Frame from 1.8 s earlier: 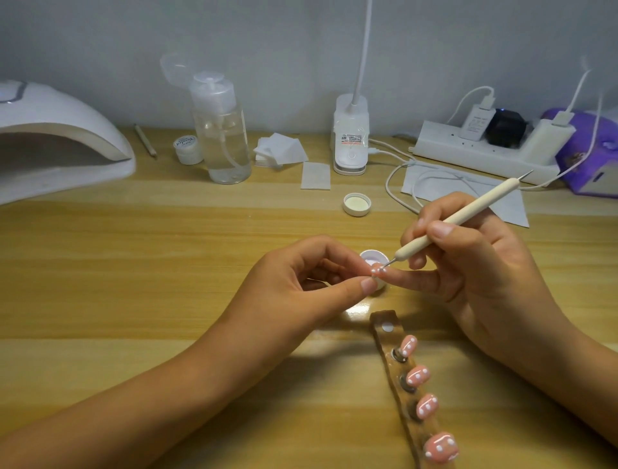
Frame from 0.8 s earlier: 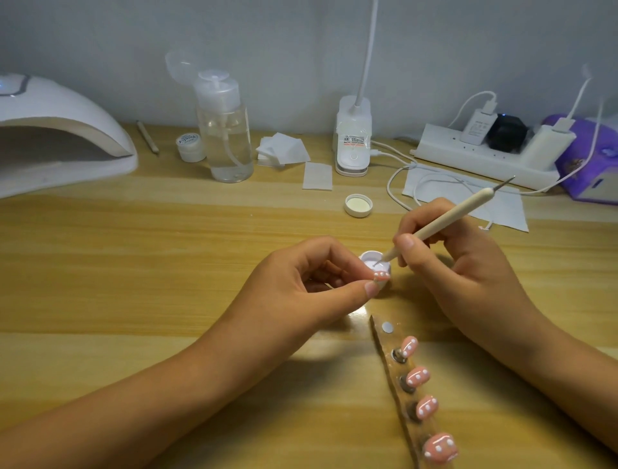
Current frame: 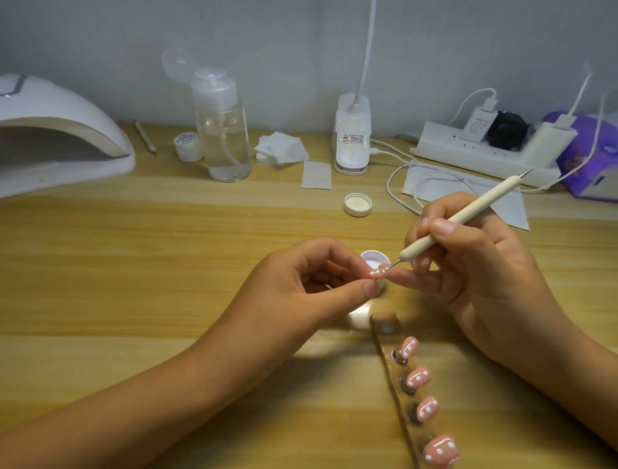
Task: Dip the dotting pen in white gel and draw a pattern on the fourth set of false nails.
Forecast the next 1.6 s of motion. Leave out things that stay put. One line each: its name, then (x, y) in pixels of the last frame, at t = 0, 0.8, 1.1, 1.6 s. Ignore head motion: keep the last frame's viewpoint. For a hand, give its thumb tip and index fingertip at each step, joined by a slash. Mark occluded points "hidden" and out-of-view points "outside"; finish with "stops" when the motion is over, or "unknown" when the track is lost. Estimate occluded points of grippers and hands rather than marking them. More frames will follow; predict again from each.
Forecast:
cream dotting pen: (460, 219) (464, 214) (475, 204) (481, 318)
pink dotted false nail on metal stand: (380, 272) (378, 281) (391, 314) (392, 320)
left hand: (385, 290)/(381, 281) (386, 299)/(379, 289) (397, 326)/(393, 321) (400, 394)/(415, 324)
right hand: (428, 229)/(427, 233) (425, 220)/(431, 228) (434, 213)/(443, 209) (470, 312)/(447, 289)

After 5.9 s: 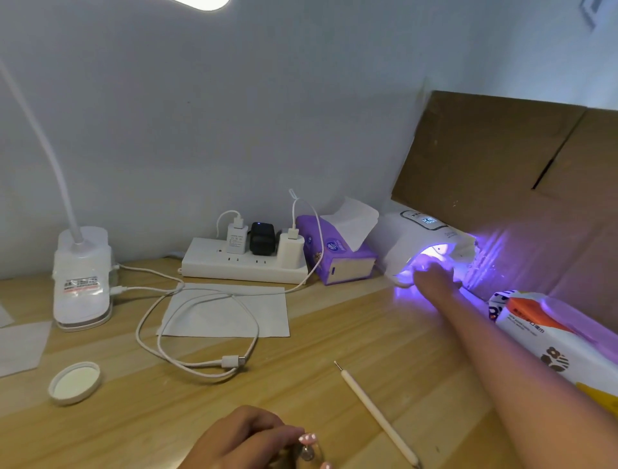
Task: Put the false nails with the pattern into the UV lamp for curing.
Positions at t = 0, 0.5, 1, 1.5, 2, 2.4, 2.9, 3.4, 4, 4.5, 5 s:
holder strip with finished false nails: (434, 256) (443, 269) (453, 282) (459, 275) (465, 265) (470, 256) stops
holder strip with finished false nails: hidden hidden hidden hidden hidden hidden hidden (422, 265) (444, 278) (446, 276) (455, 273)

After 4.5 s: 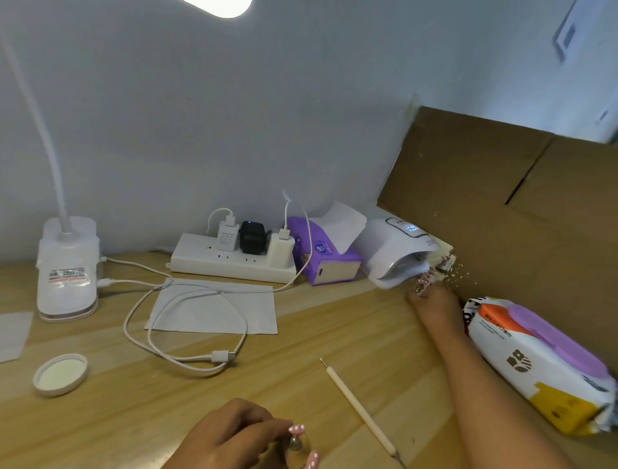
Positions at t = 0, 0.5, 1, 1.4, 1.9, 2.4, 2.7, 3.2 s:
pink dotted false nail on metal stand: (296, 433) (296, 432) (297, 432) (297, 434) (297, 427) (296, 433) (295, 435) (295, 420)
wooden holder strip with pink dotted nails: (303, 459) (303, 459) (303, 459) (303, 459) (303, 459) (303, 459) (303, 459) outside
holder strip with finished false nails: (426, 281) (434, 278) (443, 270) (447, 263) (441, 255) (438, 262) stops
left hand: outside (278, 409)/(290, 416) (267, 463)/outside (287, 460)/(299, 464) (305, 430)/(314, 432) outside/(320, 404) outside/(315, 413) (284, 457)/(289, 394)
right hand: (413, 294)/(420, 306) (424, 288)/(419, 300) (423, 292)/(430, 280) (423, 286)/(426, 278) (421, 282)/(426, 271) (411, 302)/(395, 293) outside outside

